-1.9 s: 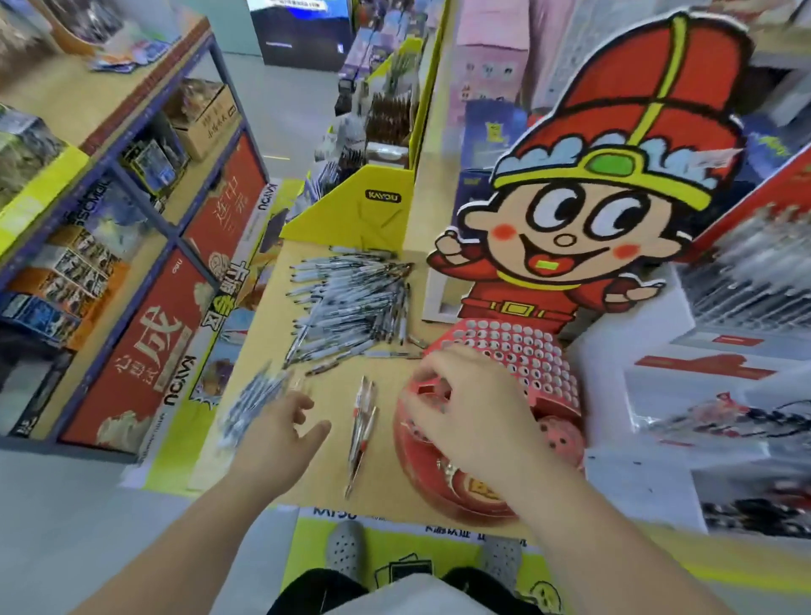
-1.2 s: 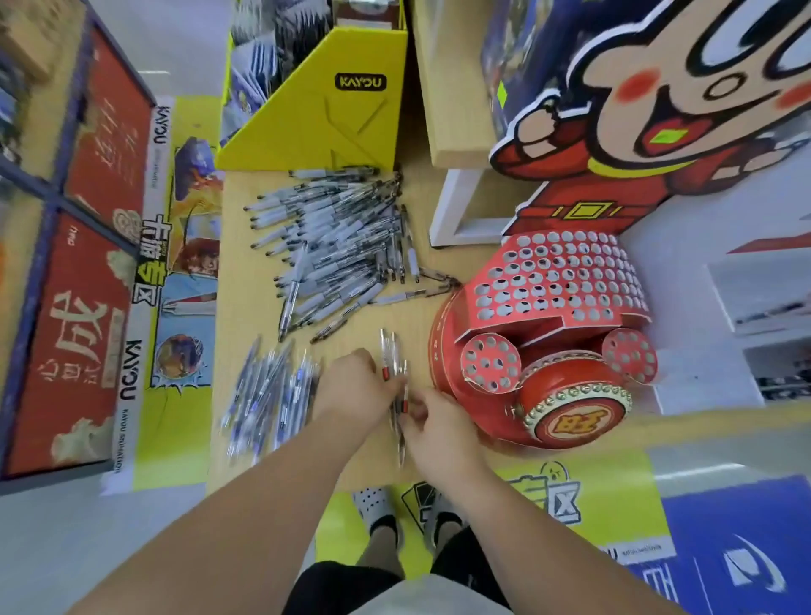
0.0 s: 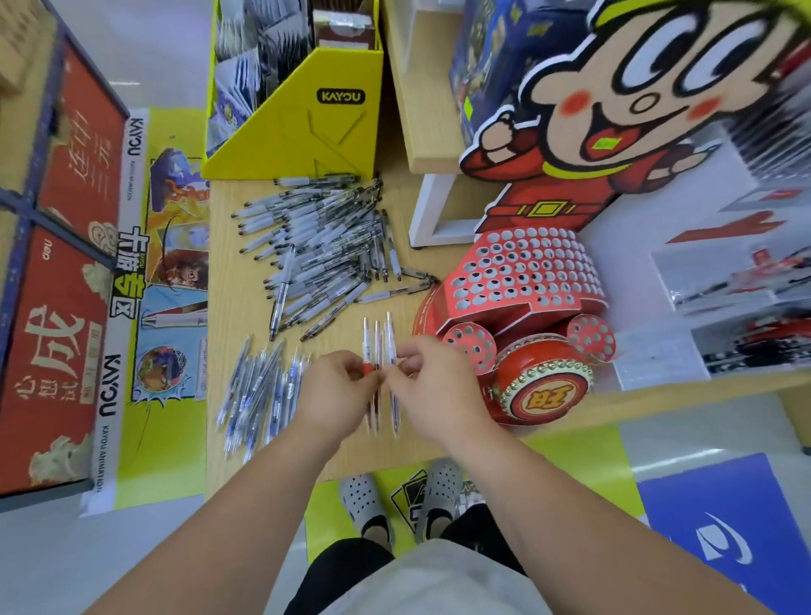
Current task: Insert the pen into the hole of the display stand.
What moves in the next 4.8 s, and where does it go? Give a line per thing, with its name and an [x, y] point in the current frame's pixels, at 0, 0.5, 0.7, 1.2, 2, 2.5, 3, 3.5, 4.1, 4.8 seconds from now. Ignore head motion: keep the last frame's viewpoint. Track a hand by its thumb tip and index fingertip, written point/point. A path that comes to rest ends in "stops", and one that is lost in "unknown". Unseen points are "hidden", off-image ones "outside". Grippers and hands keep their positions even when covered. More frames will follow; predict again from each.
white gel pen with gold top: [392, 374] [687, 274] outside outside outside outside outside stops
white gel pen with red band: [369, 372] [533, 300] [619, 259] [701, 225] [711, 220] [730, 216] outside outside outside outside
white gel pen with gold top: [378, 374] [569, 296] [696, 240] outside outside outside outside outside outside outside
left hand: [377, 373]/[368, 385] [546, 296]/[548, 306] [630, 260]/[636, 267] [713, 217]/[730, 221] [724, 218]/[745, 215] [742, 213]/[774, 211] outside [747, 218]/[768, 228] [740, 214]/[754, 221] [760, 203]/[779, 214]
right hand: [388, 364]/[393, 350] [682, 265]/[693, 227] outside outside outside outside/[809, 139] outside outside outside outside

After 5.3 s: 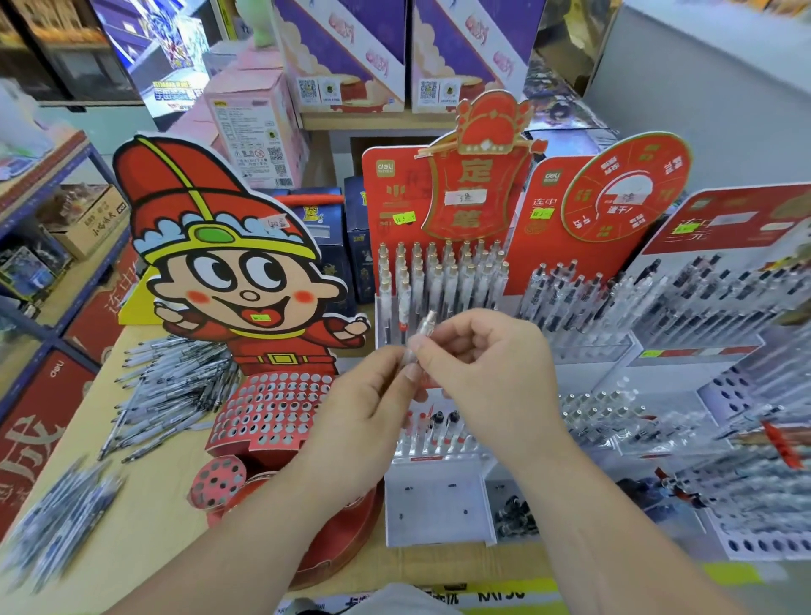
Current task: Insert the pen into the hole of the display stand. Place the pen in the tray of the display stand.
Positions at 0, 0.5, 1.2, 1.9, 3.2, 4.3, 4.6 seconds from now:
white gel pen with gold top: [412, 355] [462, 317] [434, 305] [418, 311] hidden hidden hidden
bunch of clear pens: [60, 520] [60, 520] [60, 520] [60, 520] [58, 518] [82, 521] [83, 524]
left hand: [414, 365]/[433, 380] [369, 332]/[369, 325] [389, 348]/[386, 341] [389, 347]/[384, 342] [25, 498]/[23, 481] [78, 515]/[64, 496] [80, 509]/[68, 500]
right hand: [417, 336]/[425, 346] [476, 301]/[486, 305] [444, 283]/[447, 296] [419, 304]/[424, 316] [67, 506]/[95, 496] [85, 515]/[92, 515] [86, 516]/[92, 515]

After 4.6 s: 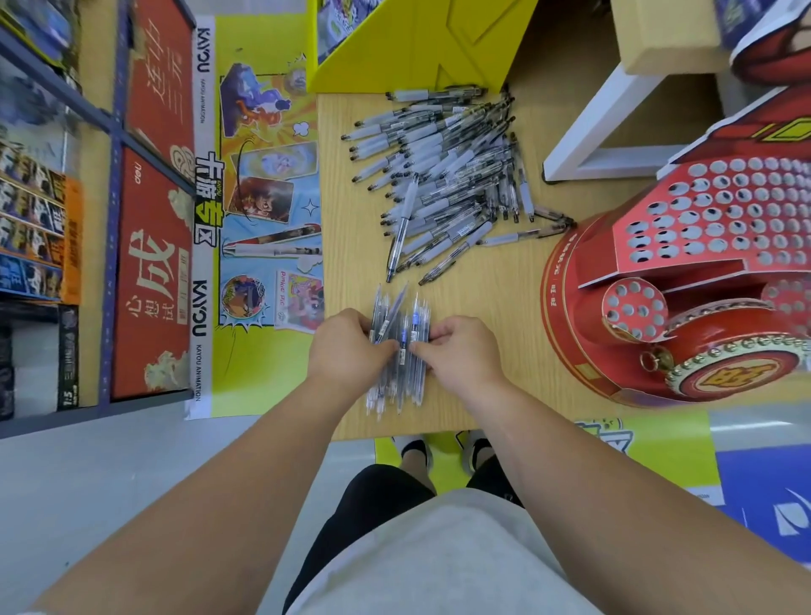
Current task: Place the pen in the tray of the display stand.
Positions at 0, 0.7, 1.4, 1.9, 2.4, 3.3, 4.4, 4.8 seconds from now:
bunch of clear pens: [398, 351] [401, 356] [406, 355] [403, 351] [413, 359] [462, 363] outside outside
left hand: [394, 337]/[365, 327] [395, 349]/[387, 332] [397, 351]/[401, 339] [399, 338]/[407, 325] [409, 344]/[414, 336] [452, 329]/[466, 315] outside outside
right hand: [409, 345]/[421, 344] [407, 343]/[411, 339] [406, 339]/[403, 342] [407, 332]/[409, 341] [421, 339]/[417, 344] [467, 327]/[467, 323] outside outside

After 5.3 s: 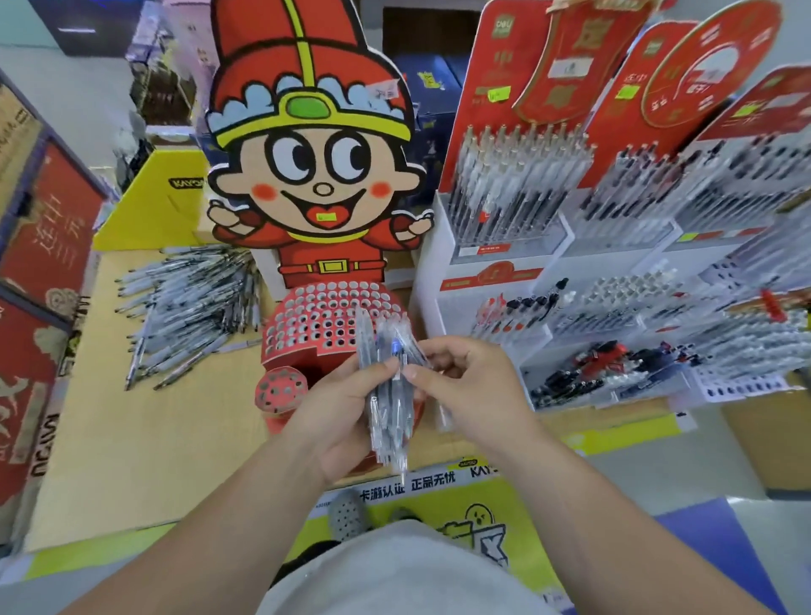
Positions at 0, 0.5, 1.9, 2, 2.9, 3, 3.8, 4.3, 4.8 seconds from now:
bunch of clear pens: [388, 387] [384, 381] [390, 408] [390, 408] [398, 421] [407, 424] [478, 415] [440, 421] [412, 425]
clear pen with blue label: hidden [471, 365] [467, 378] [464, 379] [448, 389] [448, 391] stops
clear pen with blue label: hidden hidden hidden hidden hidden hidden [507, 395] [523, 374] [488, 372]
left hand: [400, 363]/[412, 352] [403, 369]/[410, 362] [406, 389]/[397, 378] [407, 389]/[398, 378] [414, 403]/[408, 391] [423, 403]/[414, 389] [508, 410]/[501, 379] [463, 405]/[451, 381] [432, 408]/[425, 387]
right hand: [405, 370]/[409, 351] [460, 358]/[468, 364] [475, 376]/[489, 379] [472, 380]/[485, 381] [448, 389]/[468, 388] [462, 380]/[476, 388] [505, 349]/[502, 350] [534, 342]/[532, 336] [493, 366]/[486, 351]

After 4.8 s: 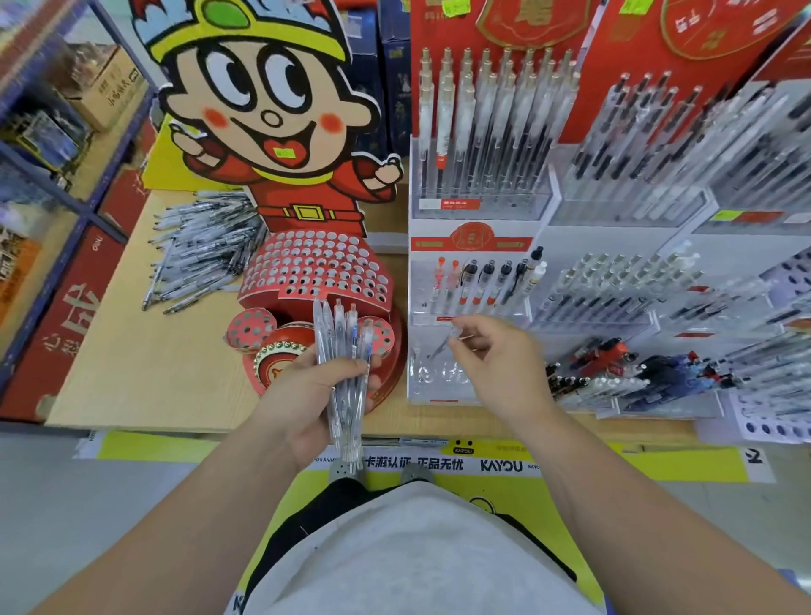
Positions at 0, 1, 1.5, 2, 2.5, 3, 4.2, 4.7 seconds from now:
bunch of clear pens: [343, 380] [334, 373] [373, 365] [377, 374] [339, 378] [337, 380] [367, 376] [393, 372]
clear pen with blue label: [444, 344] [428, 357] [429, 360] stops
clear pen with blue label: hidden hidden [405, 358] [424, 372] [456, 346] [448, 350] [443, 366] [443, 366]
clear pen with blue label: hidden hidden hidden hidden hidden hidden [395, 352] [433, 355]
clear pen with blue label: hidden hidden hidden hidden hidden hidden [386, 336] [421, 335]
left hand: [367, 368]/[369, 347] [360, 360]/[360, 341] [406, 374]/[409, 339] [408, 356]/[409, 338] [369, 350]/[375, 344] [360, 356]/[369, 352] [410, 377]/[404, 347] [430, 356]/[431, 336]
right hand: [454, 340]/[450, 322] [432, 357]/[427, 338] [425, 322]/[427, 328] [449, 324]/[449, 330] [468, 330]/[463, 312] [458, 343]/[452, 319] [452, 320]/[451, 317] [458, 319]/[463, 315]

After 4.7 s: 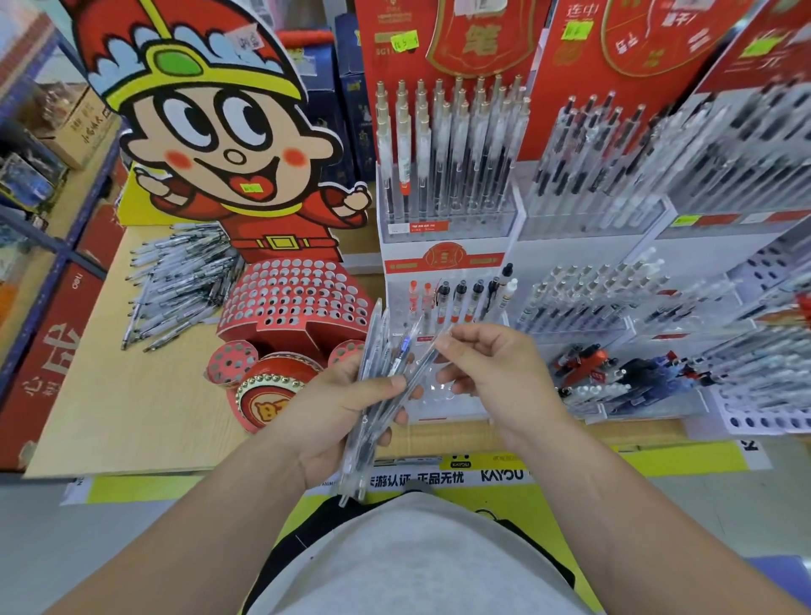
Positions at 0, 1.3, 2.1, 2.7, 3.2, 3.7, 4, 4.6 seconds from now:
bunch of clear pens: [374, 399] [332, 405] [330, 413] [378, 410] [356, 411] [333, 404] stops
clear pen with blue label: [413, 378] [447, 370] [446, 375] [443, 380] stops
clear pen with blue label: [399, 359] [344, 368] [348, 372] [424, 384] [478, 351] [459, 361] [457, 368] [454, 375]
left hand: [409, 381]/[409, 359] [363, 382]/[363, 366] [365, 392]/[362, 373] [420, 387]/[420, 372] [377, 381]/[389, 377] [349, 369]/[358, 368] [346, 371]/[355, 368] [356, 367]/[362, 364]
right hand: [435, 341]/[439, 336] [447, 368]/[444, 348] [444, 373]/[444, 347] [438, 338]/[440, 349] [498, 322]/[497, 324] [457, 358]/[455, 344] [455, 366]/[449, 347] [453, 371]/[453, 366]

